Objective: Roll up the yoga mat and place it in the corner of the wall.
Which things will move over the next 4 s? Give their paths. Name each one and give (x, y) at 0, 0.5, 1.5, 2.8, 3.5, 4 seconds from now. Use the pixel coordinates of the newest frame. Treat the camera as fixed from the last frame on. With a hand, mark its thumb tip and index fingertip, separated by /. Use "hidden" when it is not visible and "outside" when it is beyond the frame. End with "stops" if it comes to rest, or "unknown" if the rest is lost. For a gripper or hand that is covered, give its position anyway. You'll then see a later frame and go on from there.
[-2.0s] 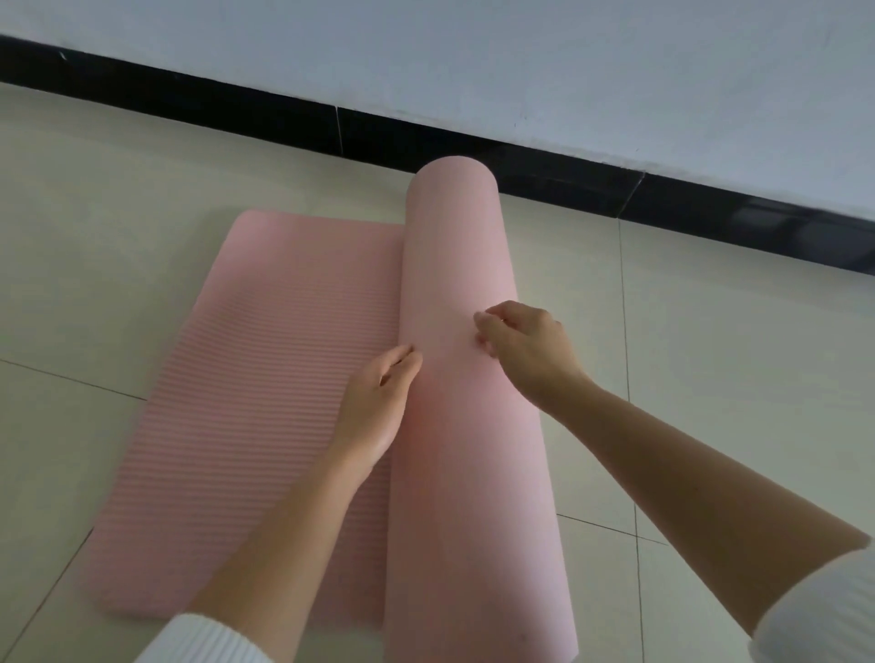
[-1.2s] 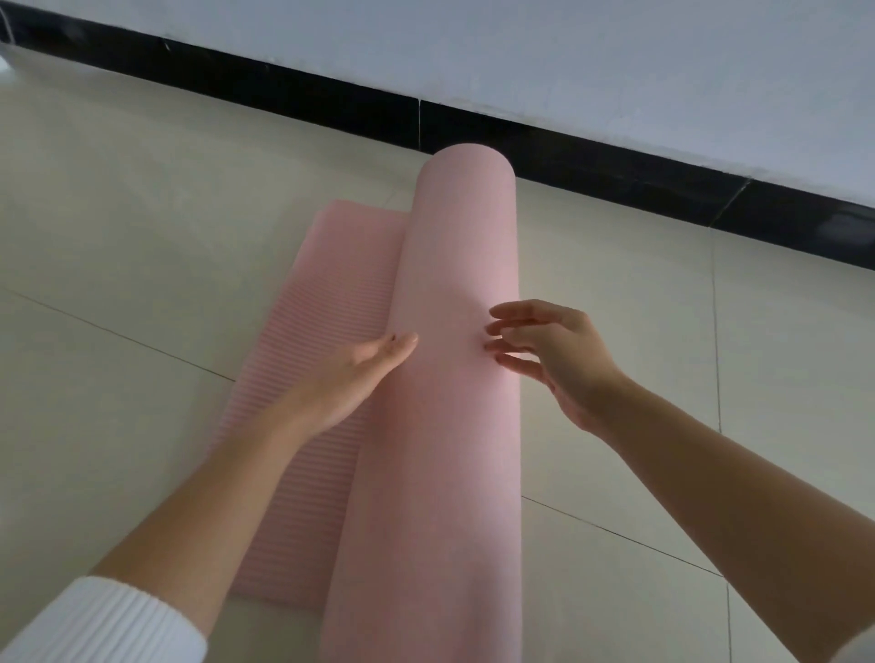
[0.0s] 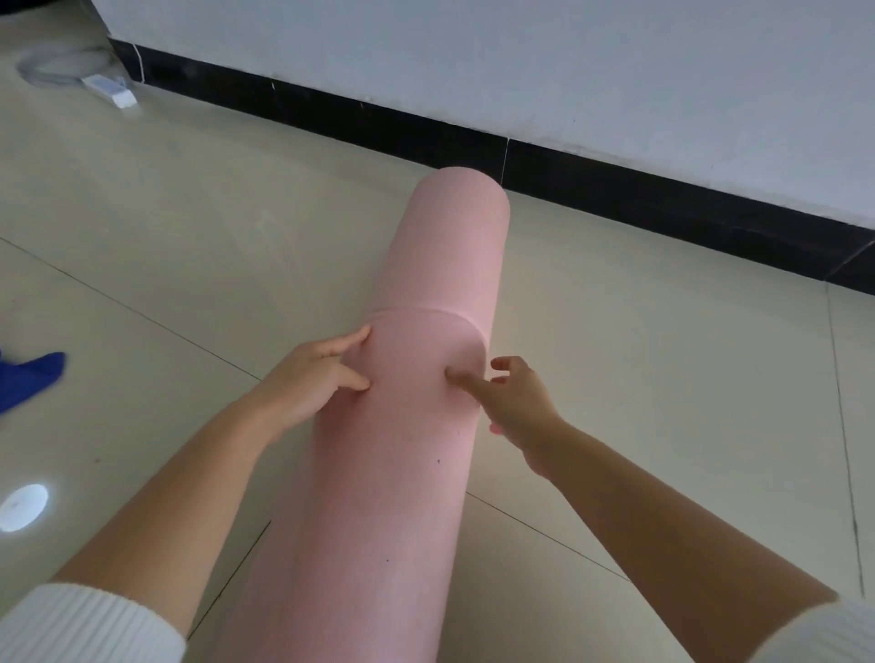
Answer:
pink yoga mat: (410, 403) (423, 415) outside hidden hidden hidden
left hand: (371, 376)/(378, 317) (425, 376)/(409, 342) outside unknown
right hand: (449, 367)/(486, 359) (473, 394)/(461, 402) unknown

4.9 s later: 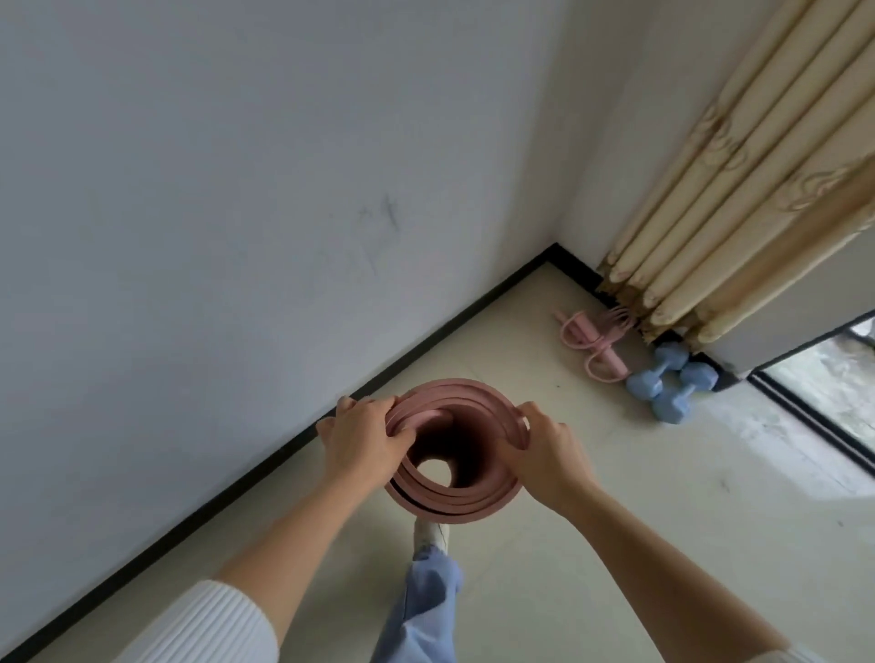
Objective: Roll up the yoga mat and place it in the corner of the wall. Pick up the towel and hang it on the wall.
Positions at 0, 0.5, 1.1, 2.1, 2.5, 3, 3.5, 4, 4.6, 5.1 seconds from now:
pink yoga mat: (454, 450) (562, 293) (602, 225) (599, 199) stops
left hand: (412, 417)/(400, 404) (562, 208)/(550, 211) (614, 140)/(608, 143) (622, 136)/(613, 128) (601, 141)/(593, 133) (508, 288)/(477, 267) outside unknown
right hand: (503, 439)/(507, 420) (631, 221)/(632, 214) (667, 137)/(666, 143) (646, 157)/(643, 146) (632, 144)/(630, 138) (546, 254)/(518, 231) outside unknown

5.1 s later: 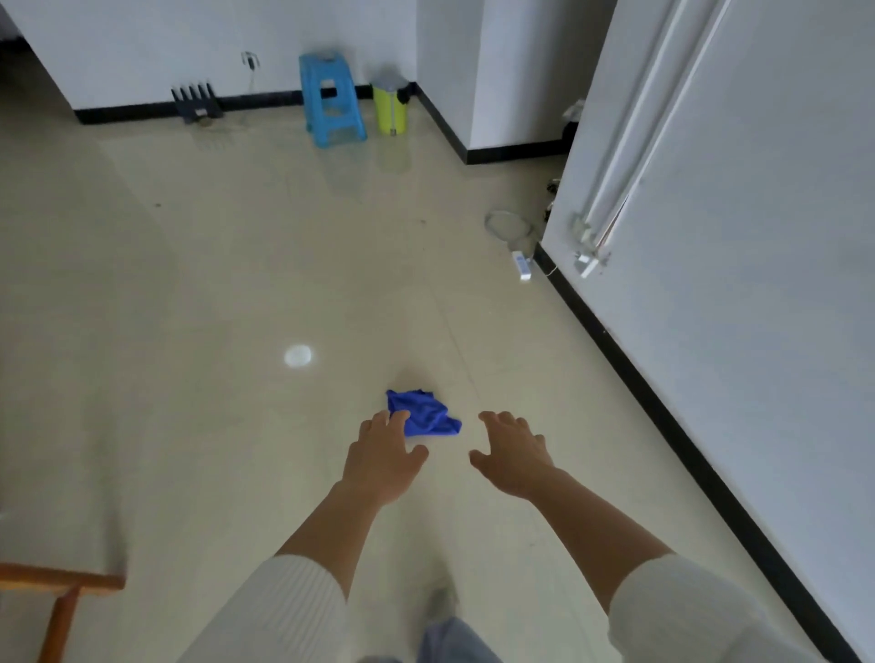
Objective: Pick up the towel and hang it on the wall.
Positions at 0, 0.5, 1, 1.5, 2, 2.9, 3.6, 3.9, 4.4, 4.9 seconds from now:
blue towel: (424, 413) (424, 413) (424, 413) (415, 416) (422, 347) (528, 269) hidden hidden hidden hidden
left hand: (418, 441)/(404, 405) (368, 325)/(369, 312) (382, 377)/(386, 370) (414, 398)/(416, 397) (409, 341)/(406, 341) (555, 257)/(536, 264) unknown
right hand: (471, 449)/(481, 415) (410, 348)/(424, 341) (419, 393)/(431, 390) (437, 407)/(441, 405) (447, 354)/(446, 352) (626, 237)/(589, 198) unknown

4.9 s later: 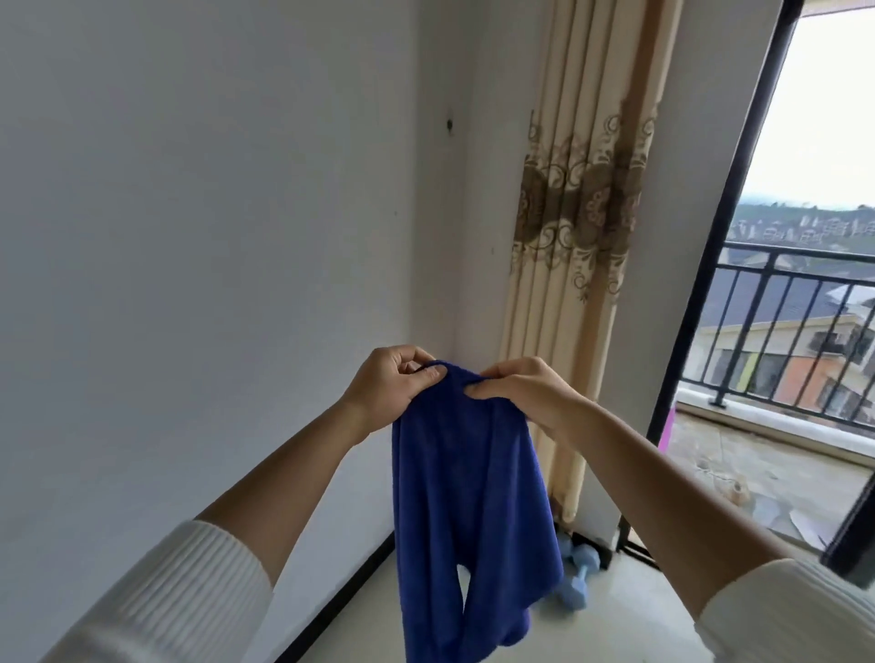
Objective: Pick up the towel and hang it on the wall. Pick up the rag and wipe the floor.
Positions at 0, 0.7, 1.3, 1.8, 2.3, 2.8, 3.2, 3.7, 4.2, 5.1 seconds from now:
blue towel: (472, 506) (462, 285) (468, 214) (464, 186) (461, 187) (465, 195) (465, 195) hidden hidden hidden
left hand: (442, 363)/(443, 372) (453, 240)/(454, 240) (457, 166)/(458, 163) (452, 128)/(452, 129) (444, 140)/(442, 138) (440, 179)/(436, 172) (395, 213)/(387, 207) (240, 301)/(220, 284) outside unknown
right hand: (467, 393)/(465, 390) (478, 235)/(473, 232) (472, 170)/(470, 167) (464, 134)/(459, 137) (459, 142)/(454, 144) (467, 157)/(462, 148) (415, 199)/(409, 191) (265, 277)/(250, 263) outside unknown

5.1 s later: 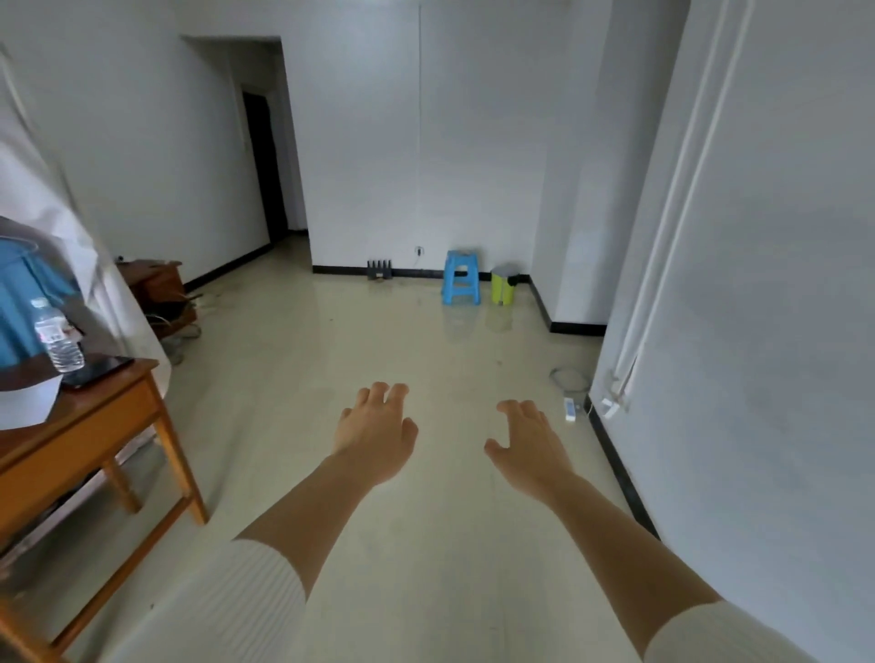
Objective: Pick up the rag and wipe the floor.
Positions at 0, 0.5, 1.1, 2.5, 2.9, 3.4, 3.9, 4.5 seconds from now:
left hand: (407, 412)/(404, 381) (391, 292)/(388, 279) (391, 237)/(389, 229) (444, 212)/(441, 208) (455, 218)/(452, 216) (456, 234)/(453, 235) (458, 254)/(453, 257) (455, 249)/(451, 248)
right hand: (489, 437)/(499, 403) (428, 299)/(431, 282) (416, 242)/(421, 233) (460, 213)/(465, 210) (468, 218)/(471, 216) (467, 236)/(469, 237) (465, 249)/(468, 249) (462, 243)/(464, 240)

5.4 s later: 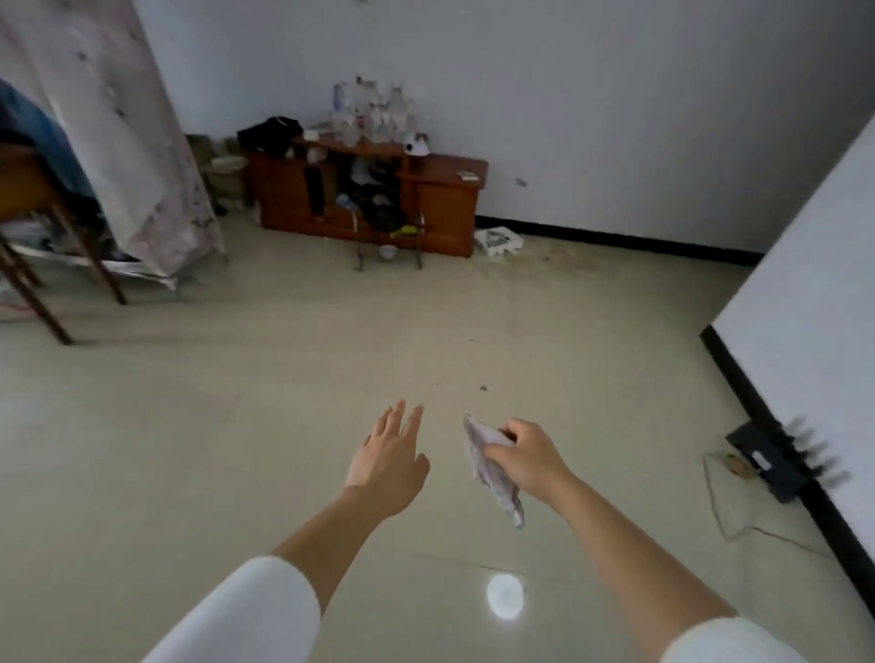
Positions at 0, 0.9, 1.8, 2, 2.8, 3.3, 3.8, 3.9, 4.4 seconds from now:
small grey-beige rag: (492, 468) outside outside outside outside outside outside outside outside
left hand: (424, 446)/(417, 394) outside outside outside outside outside outside outside outside
right hand: (485, 444)/(505, 449) outside outside outside outside outside outside outside outside

